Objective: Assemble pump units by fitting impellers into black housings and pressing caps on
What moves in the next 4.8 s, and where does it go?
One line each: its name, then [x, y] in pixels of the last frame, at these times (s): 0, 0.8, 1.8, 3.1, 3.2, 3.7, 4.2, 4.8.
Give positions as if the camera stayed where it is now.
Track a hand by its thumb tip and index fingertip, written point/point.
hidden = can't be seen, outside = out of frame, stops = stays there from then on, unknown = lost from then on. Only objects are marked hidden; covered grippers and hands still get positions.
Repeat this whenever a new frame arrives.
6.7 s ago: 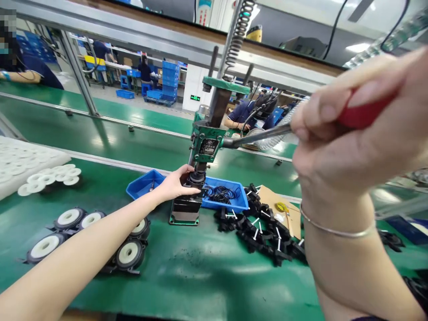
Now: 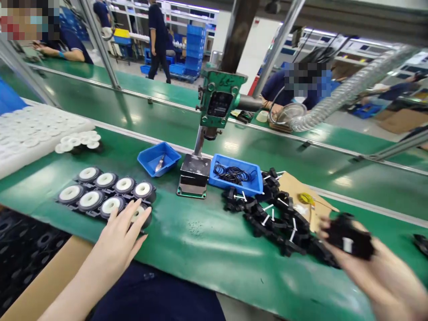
black housing with white impeller: [139, 215] [191, 223] [186, 225] [184, 224] [184, 224] [185, 224] [184, 224] [188, 213]
black pump cap with white shaft: [349, 238] [221, 204] [193, 217] [192, 219] [192, 219] [193, 217] [192, 219] [191, 210]
left hand: [143, 229]/[150, 210] [192, 235]/[193, 205] [193, 238]/[194, 203] [192, 234]/[194, 213] [192, 234]/[194, 212] [191, 234]/[195, 211] [191, 235]/[195, 213] [189, 220]/[192, 196]
right hand: [348, 222]/[341, 215] [231, 198]/[225, 201] [185, 223]/[193, 215] [188, 222]/[195, 212] [189, 222]/[195, 213] [189, 221]/[196, 217] [188, 222]/[196, 218] [217, 187]/[223, 175]

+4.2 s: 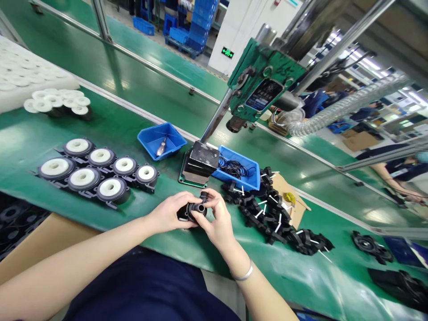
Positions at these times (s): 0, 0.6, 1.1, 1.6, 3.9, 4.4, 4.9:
press lever with red knob: [341, 46] [341, 46] outside outside outside outside outside
black housing with white impeller: [189, 213] [201, 205] [217, 146] [220, 146] [219, 146] [214, 181] [209, 217]
black pump cap with white shaft: [199, 210] [204, 202] [222, 140] [223, 142] [223, 140] [218, 176] [212, 213]
left hand: [196, 223]/[201, 203] [200, 211]/[207, 188] [225, 157]/[220, 137] [225, 158]/[220, 137] [218, 160]/[217, 140] unknown
right hand: [195, 212]/[203, 208] [241, 185]/[249, 173] unknown

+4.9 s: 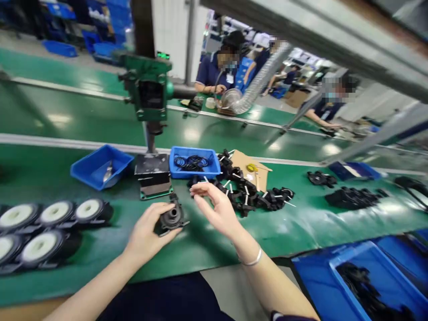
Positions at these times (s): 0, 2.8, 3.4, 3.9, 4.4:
black pump cap with white shaft: hidden [292, 190] [324, 198] [307, 195] [248, 197]
right hand: [196, 198]/[192, 188] [304, 191]/[308, 186] [334, 195]/[327, 193] [326, 191]/[315, 190] [257, 190]/[248, 188]

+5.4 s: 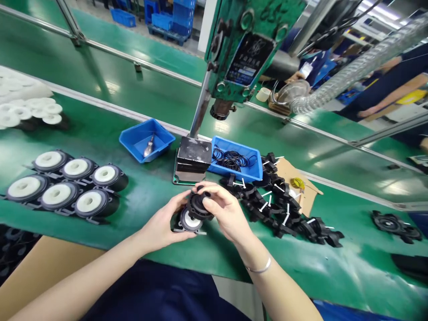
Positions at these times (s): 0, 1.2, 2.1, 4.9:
press lever with red knob: [309, 25] hidden hidden outside
black housing with white impeller: [191, 220] [179, 217] [177, 222] [203, 137]
black pump cap with white shaft: [200, 205] [196, 215] [195, 218] [203, 130]
left hand: [193, 234]/[190, 192] [192, 232]/[195, 198] [190, 232]/[196, 211] [205, 153]/[199, 128]
right hand: [204, 200]/[200, 194] [192, 224]/[198, 215] [191, 225]/[198, 218] unknown

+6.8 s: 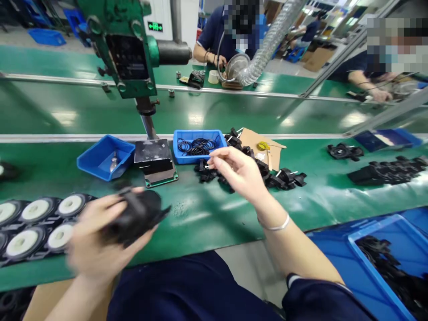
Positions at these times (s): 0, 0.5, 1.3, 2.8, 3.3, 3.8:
black housing with white impeller: [134, 218] [172, 215] [172, 214] [372, 182] hidden hidden
black pump cap with white shaft: [130, 207] [177, 209] [178, 208] [378, 177] hidden hidden
left hand: [157, 220]/[144, 203] [177, 227]/[175, 201] [175, 227]/[175, 205] unknown
right hand: [212, 166]/[208, 160] [170, 215]/[174, 185] [172, 218]/[173, 187] [367, 174]/[376, 175] [331, 176]/[334, 174] [343, 162]/[333, 169]

